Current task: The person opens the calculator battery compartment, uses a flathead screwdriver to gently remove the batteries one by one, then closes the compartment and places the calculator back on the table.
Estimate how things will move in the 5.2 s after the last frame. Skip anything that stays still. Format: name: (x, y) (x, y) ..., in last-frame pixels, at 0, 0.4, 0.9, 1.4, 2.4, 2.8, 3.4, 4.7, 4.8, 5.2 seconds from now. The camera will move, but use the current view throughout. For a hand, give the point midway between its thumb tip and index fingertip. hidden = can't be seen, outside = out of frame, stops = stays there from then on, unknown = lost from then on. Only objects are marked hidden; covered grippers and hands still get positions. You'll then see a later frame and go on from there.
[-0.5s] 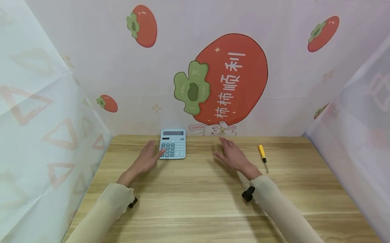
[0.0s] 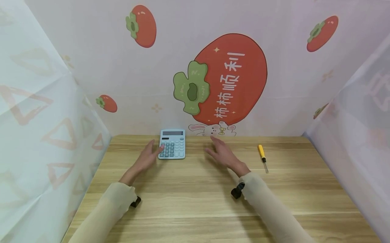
light blue calculator: (172, 144) (172, 144) (172, 144) (172, 144) (173, 145) (173, 145) (174, 143) (181, 146) (182, 147) (187, 150)
left hand: (154, 143) (153, 139) (153, 138) (153, 138) (158, 141) (159, 142) (160, 138) (167, 144) (168, 145) (174, 149)
right hand: (205, 143) (198, 140) (190, 139) (184, 141) (180, 144) (180, 144) (181, 144) (188, 147) (189, 148) (195, 150)

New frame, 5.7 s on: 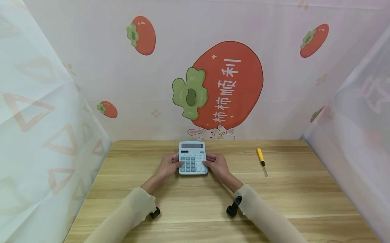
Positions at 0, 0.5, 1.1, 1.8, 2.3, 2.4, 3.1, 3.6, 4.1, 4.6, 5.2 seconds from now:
light blue calculator: (193, 158) (198, 160) stops
left hand: (179, 158) (183, 160) (184, 161) (185, 162) (186, 163) (186, 163) (186, 168) (188, 171) (190, 173) stops
right hand: (200, 159) (205, 161) (206, 162) (207, 163) (207, 163) (207, 163) (210, 159) (209, 152) (205, 149) stops

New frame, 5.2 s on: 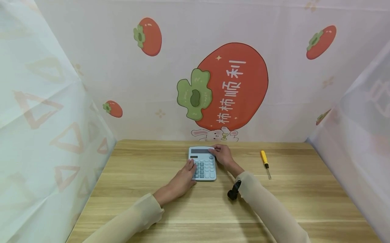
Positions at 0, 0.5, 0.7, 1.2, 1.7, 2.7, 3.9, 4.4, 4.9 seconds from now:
light blue calculator: (202, 163) (201, 162) (201, 161) (202, 158) (204, 152) (202, 147) (200, 156) (203, 160) (207, 164)
left hand: (193, 174) (191, 172) (190, 170) (187, 166) (188, 162) (194, 154) (193, 162) (191, 162) (194, 168)
right hand: (206, 150) (206, 150) (207, 150) (208, 147) (210, 140) (211, 134) (209, 142) (207, 144) (205, 146)

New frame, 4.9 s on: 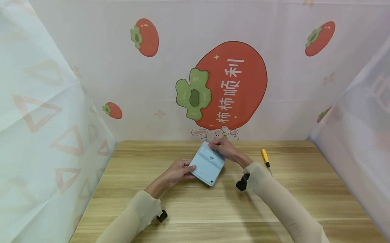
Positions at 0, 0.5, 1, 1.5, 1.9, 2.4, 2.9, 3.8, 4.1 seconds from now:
left hand: (194, 168) (195, 175) (194, 179) stops
right hand: (206, 146) (201, 149) (198, 152) (196, 153) (194, 154) stops

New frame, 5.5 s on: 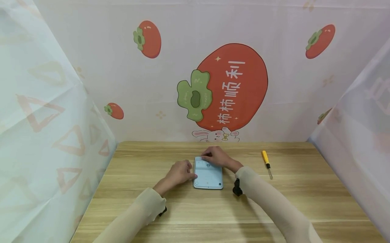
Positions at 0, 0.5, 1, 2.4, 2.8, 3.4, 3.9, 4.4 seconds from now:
left hand: (191, 174) (193, 167) (199, 169) unknown
right hand: (199, 158) (200, 159) (203, 162) (204, 166) stops

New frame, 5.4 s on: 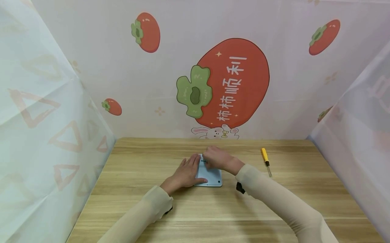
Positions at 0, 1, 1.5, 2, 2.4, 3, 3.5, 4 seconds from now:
light blue battery cover: (204, 157) (204, 156) (204, 156) (204, 155) (205, 155) (209, 152) (213, 150) (215, 150)
right hand: (205, 164) (205, 164) (204, 163) (204, 161) (203, 159) (205, 152) (209, 148) (212, 148)

